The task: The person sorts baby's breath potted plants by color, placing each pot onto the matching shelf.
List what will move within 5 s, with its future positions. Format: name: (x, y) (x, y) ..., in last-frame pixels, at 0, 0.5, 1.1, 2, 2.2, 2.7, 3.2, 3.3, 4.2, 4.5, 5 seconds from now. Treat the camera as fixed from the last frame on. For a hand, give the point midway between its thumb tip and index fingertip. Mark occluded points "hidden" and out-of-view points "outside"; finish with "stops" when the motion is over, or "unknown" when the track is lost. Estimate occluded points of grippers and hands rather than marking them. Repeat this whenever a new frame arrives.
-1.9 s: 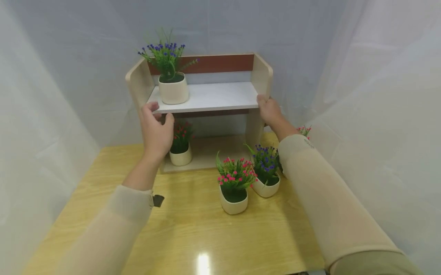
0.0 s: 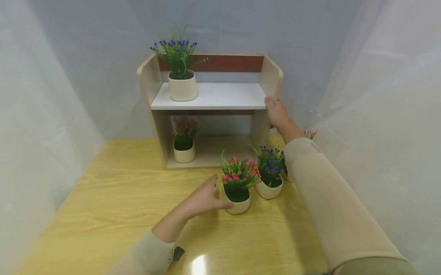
pink-flowered plant in cream pot: (238, 187) (238, 187) (238, 187) (233, 185) (230, 180) (224, 167) (221, 158) (220, 158) (218, 154) (217, 152) (215, 149)
left hand: (219, 187) (234, 185) (233, 188) (226, 185) (222, 179) (216, 170) (211, 160) (211, 159) (210, 156) (207, 153) (205, 151)

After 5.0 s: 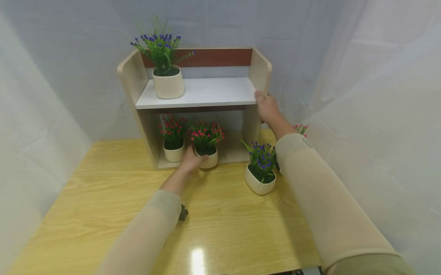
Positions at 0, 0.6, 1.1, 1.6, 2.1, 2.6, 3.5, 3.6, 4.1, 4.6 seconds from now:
left hand: (197, 150) (196, 146) (195, 143) (197, 143) (196, 143) (214, 159) (248, 172) (251, 172) stops

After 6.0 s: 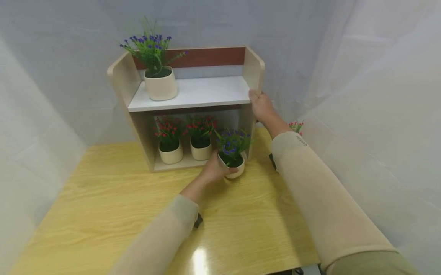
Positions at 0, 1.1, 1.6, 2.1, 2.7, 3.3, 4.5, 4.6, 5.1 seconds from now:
purple-flowered plant in cream pot: (232, 154) (230, 145) (229, 142) stops
left hand: (225, 157) (221, 147) (219, 146) (221, 146) (222, 144) (217, 134) (119, 115) (112, 108) (119, 94)
right hand: (243, 95) (244, 95) (244, 94) (244, 95) (245, 95) (245, 96) (263, 120) (274, 126) (294, 155)

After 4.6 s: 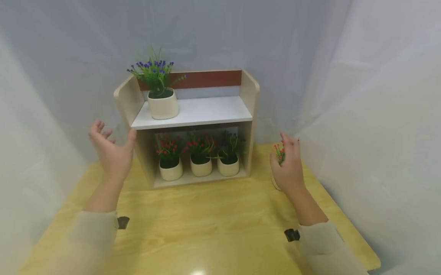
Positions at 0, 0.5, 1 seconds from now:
left hand: (117, 124) (124, 112) (135, 113)
right hand: (269, 141) (289, 169) (282, 172)

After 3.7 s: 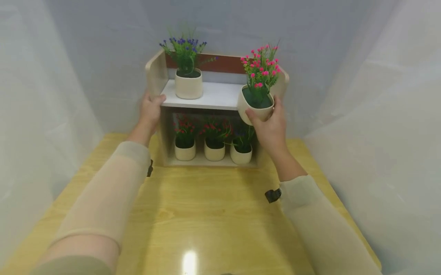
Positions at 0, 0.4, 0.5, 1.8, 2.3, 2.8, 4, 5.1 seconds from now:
pink-flowered plant in cream pot: (258, 89) (255, 82) (253, 81) (252, 73) stops
left hand: (158, 92) (158, 92) (158, 91) (158, 93) (157, 92) (147, 79) (155, 87) (159, 93)
right hand: (254, 102) (250, 95) (249, 92) (245, 87) (247, 86) (254, 88) (249, 86) (250, 84)

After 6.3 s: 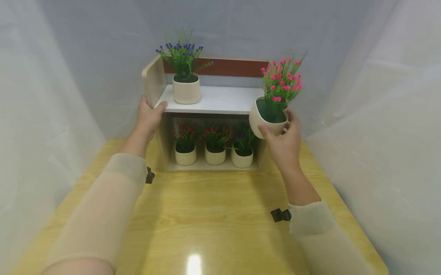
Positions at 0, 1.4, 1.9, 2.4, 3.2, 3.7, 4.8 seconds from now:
purple-flowered plant in cream pot: (243, 148) (243, 148) (243, 148) (243, 148) (245, 147) (247, 147) (253, 145)
pink-flowered plant in cream pot: (274, 104) (224, 180) stops
right hand: (266, 117) (222, 187) (225, 188) (239, 156) (239, 153) (239, 154) (248, 152)

